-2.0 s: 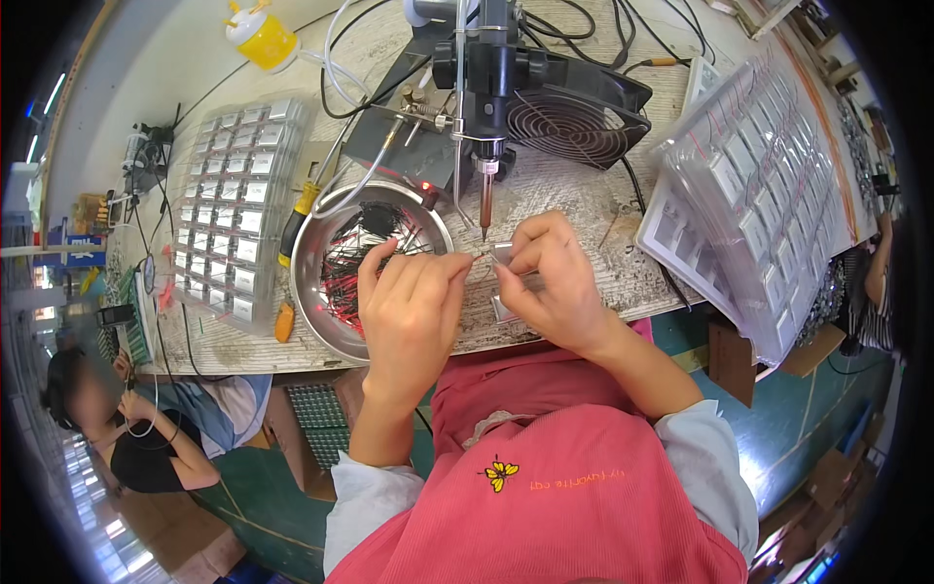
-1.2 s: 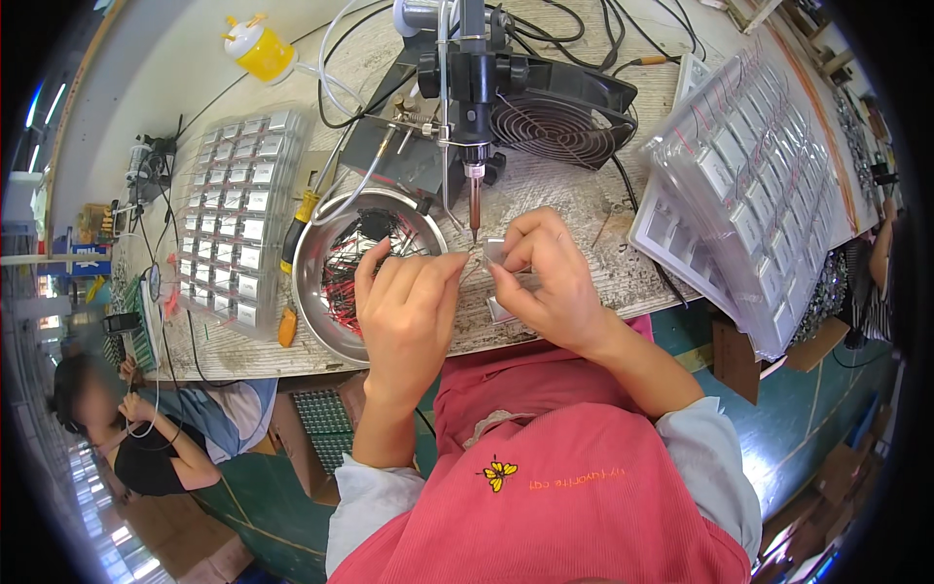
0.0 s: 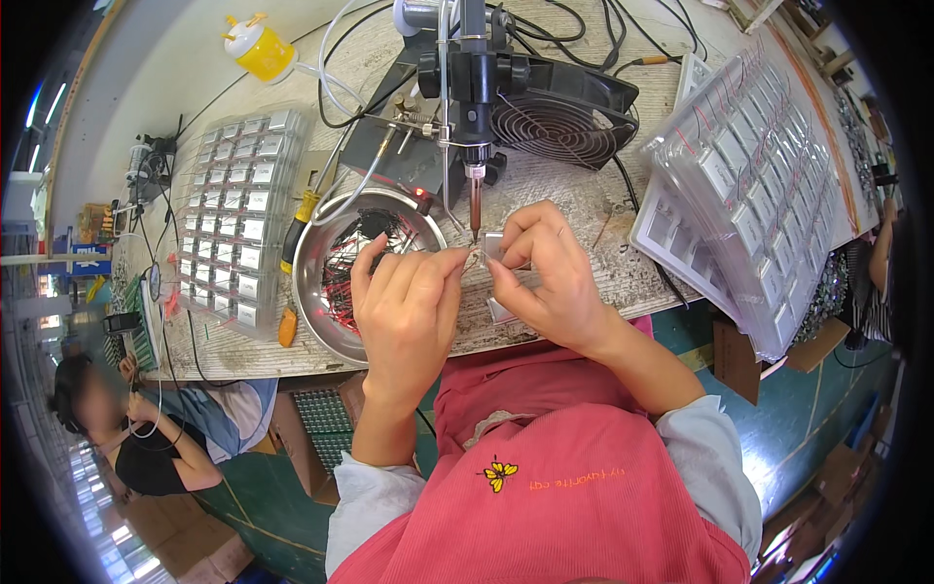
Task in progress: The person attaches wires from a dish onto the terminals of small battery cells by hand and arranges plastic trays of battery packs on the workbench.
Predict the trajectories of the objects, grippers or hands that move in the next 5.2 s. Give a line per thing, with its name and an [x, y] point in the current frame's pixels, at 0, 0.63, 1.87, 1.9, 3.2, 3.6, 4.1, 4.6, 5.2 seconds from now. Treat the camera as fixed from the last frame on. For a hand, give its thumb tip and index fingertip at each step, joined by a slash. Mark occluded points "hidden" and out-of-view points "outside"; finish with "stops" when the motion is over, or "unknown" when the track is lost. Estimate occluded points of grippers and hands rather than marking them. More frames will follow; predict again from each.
small silver battery cell: [496, 245] hidden [503, 261] [502, 261] [800, 271] [801, 272] [798, 271] hidden hidden
small silver battery cell: hidden hidden hidden hidden [777, 293] [777, 293] [777, 293] [804, 291] [812, 300]
left hand: [452, 268]/[457, 257] [455, 265]/[459, 259] [445, 272]/[444, 267] [445, 273]/[444, 267] [383, 283]/[379, 275] [375, 285]/[372, 280] [361, 290]/[357, 282] [383, 288]/[380, 275] [381, 280]/[380, 274]

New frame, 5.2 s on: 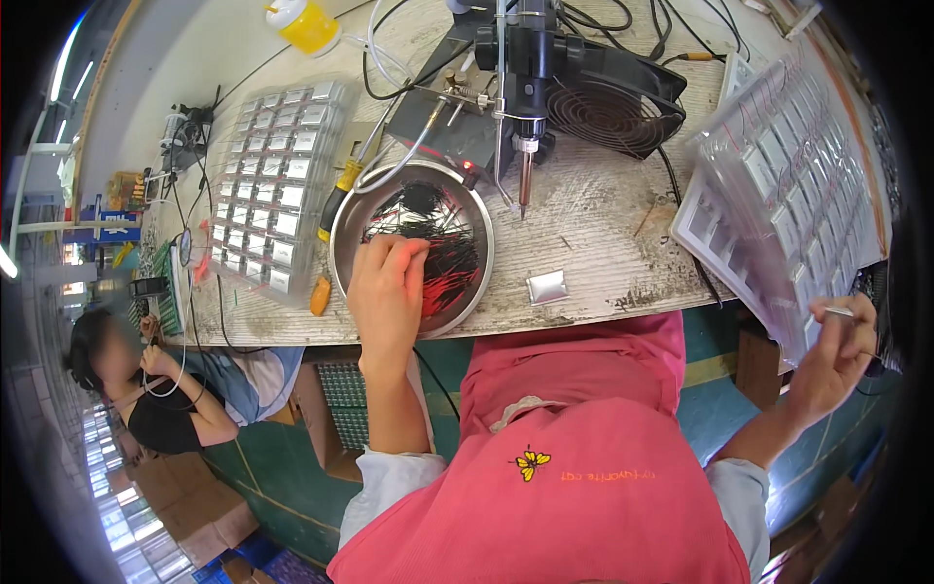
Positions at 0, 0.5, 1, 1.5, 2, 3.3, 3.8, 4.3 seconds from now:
small silver battery cell: [838, 314] [606, 288] [583, 279] [568, 278] [555, 295] [557, 218] [553, 210] [551, 209]
short thin lead wire: hidden hidden [455, 254] [523, 278] [548, 277] [513, 233] [513, 225] [514, 221]
left hand: [422, 253]/[421, 247] [425, 247]/[424, 241] [448, 263]/[445, 255] [510, 289]/[509, 279] [533, 291]/[532, 282] [495, 253]/[501, 235] [492, 245]/[499, 227] [494, 243]/[501, 225]
right hand: [831, 314]/[842, 344] [606, 292]/[632, 286] [582, 303]/[607, 285] [568, 307]/[588, 303] [562, 337]/[573, 328] [550, 253]/[567, 246] [543, 245]/[560, 237] [542, 245]/[560, 238]

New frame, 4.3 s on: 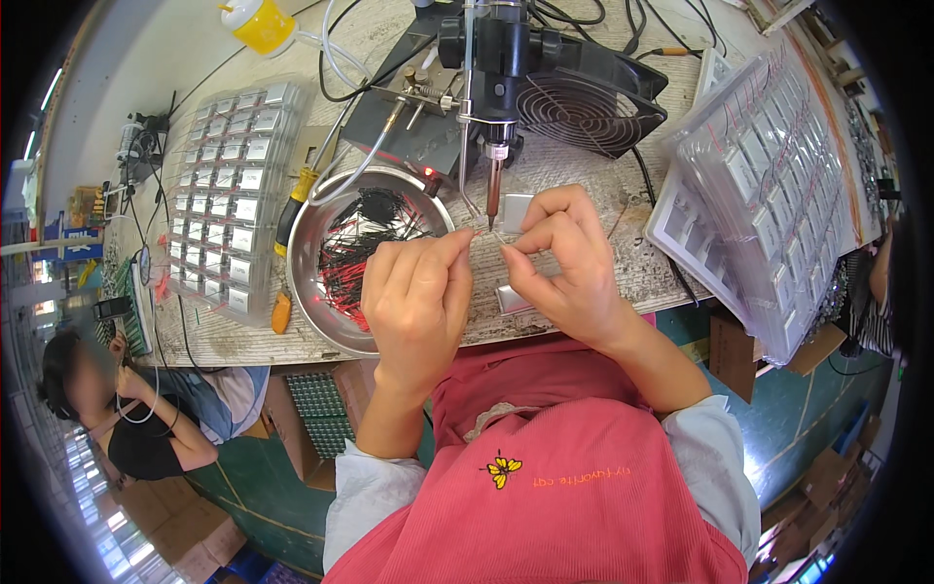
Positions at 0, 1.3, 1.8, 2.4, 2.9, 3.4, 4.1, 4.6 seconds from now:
small silver battery cell: [518, 213] hidden [513, 220] [516, 222] [517, 224] [526, 246] [523, 270] [523, 267]
short thin lead wire: [479, 229] [483, 232] [482, 232] [483, 233] [484, 235] [486, 263] [494, 291] [497, 291]
left hand: [457, 253]/[464, 235] [464, 252]/[470, 237] [462, 256]/[468, 236] [463, 257]/[469, 238] [464, 260]/[470, 242] [463, 281]/[468, 266] [473, 299]/[481, 287] [480, 309]/[480, 296]

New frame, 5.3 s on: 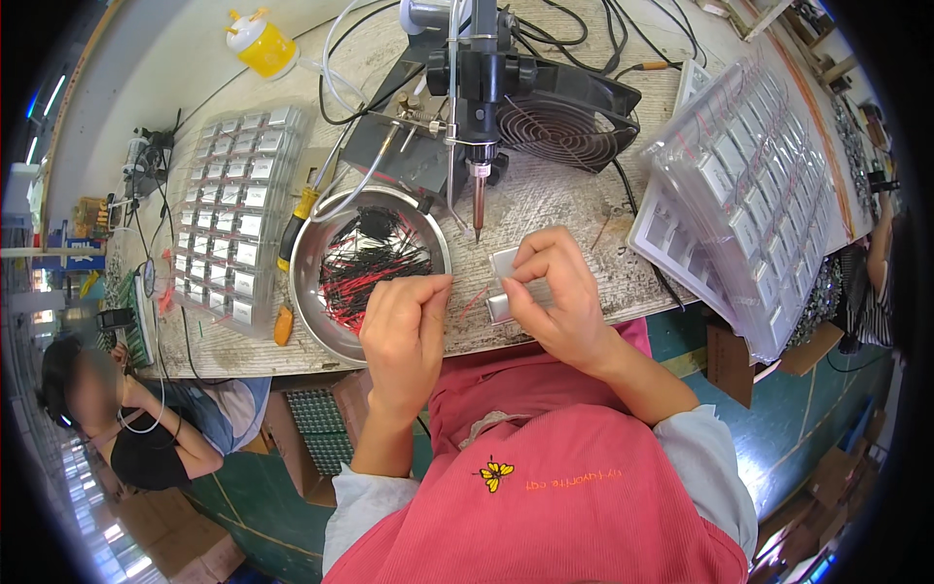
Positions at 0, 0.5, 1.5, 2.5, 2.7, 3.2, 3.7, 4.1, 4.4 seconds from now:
small silver battery cell: [505, 264] [500, 249] hidden [498, 242] [498, 243] [497, 247] [498, 252] [552, 259] [591, 265]
short thin lead wire: [471, 302] [475, 281] hidden hidden hidden hidden hidden hidden hidden
short black lead wire: [454, 277] [465, 257] [467, 247] [472, 245] [472, 246] [473, 249] [471, 254] hidden hidden
left hand: [443, 291]/[441, 282] [454, 269]/[451, 261] [455, 261]/[449, 254] [459, 260]/[452, 255] unknown

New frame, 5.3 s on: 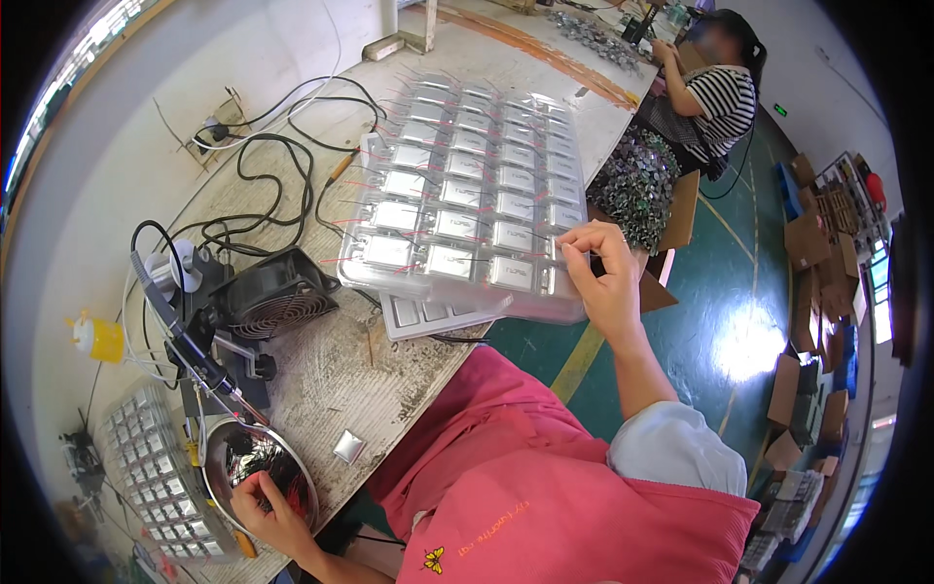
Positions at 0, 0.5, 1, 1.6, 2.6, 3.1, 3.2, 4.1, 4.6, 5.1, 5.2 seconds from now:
small silver battery cell: [563, 283] [563, 283] [563, 283] [556, 280] [556, 281] [557, 280] [554, 283] [554, 282] [561, 284] [466, 342] [428, 368]
left hand: [259, 478]/[258, 482] [258, 478]/[260, 484] [242, 492]/[245, 494] [232, 519]/[232, 514] [233, 511]/[237, 512] [236, 508]/[239, 508] [234, 510]/[236, 509] [230, 507]/[230, 503] [232, 506]/[232, 502] [250, 542]/[256, 540] [292, 529]/[294, 530]
right hand: [570, 251]/[581, 250] [573, 258]/[581, 260] [573, 267]/[582, 262] [553, 280]/[561, 272] [564, 286]/[570, 278] [566, 285]/[568, 278] [560, 285]/[562, 276] [563, 284]/[571, 274] [571, 308]/[575, 302] [483, 376]/[490, 371] [451, 396]/[457, 390]

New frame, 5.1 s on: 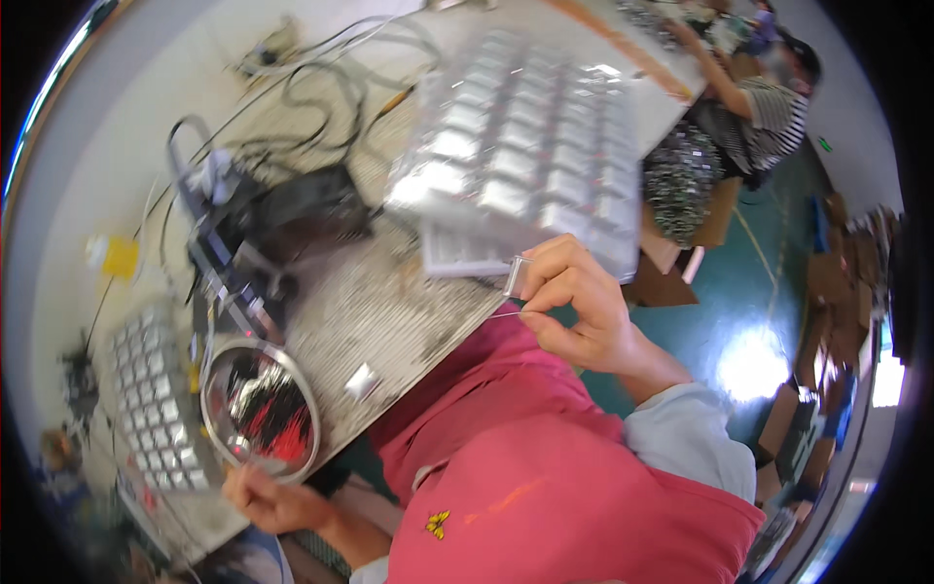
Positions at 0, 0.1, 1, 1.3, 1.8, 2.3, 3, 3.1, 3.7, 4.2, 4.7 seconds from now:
small silver battery cell: [518, 277] [475, 301] [401, 400] [391, 392] [391, 385] hidden hidden hidden [386, 384] [395, 372] [396, 372]
left hand: [243, 474]/[249, 474] [291, 464]/[292, 466] [396, 415]/[391, 396] [392, 423]/[373, 406] [393, 425]/[380, 424] [358, 429]/[355, 438] [364, 427]/[362, 437] [365, 425]/[362, 434] [301, 448]/[298, 445] [290, 436]/[284, 434] [306, 418]/[298, 413]
right hand: [525, 320]/[535, 313] [486, 337]/[496, 330] [427, 417]/[426, 410] [412, 412]/[410, 403] [409, 411]/[410, 400] [379, 424]/[385, 414] [390, 425]/[403, 414] [390, 423]/[402, 410] [403, 409]/[411, 396] [412, 392]/[413, 381] [414, 390]/[415, 379]

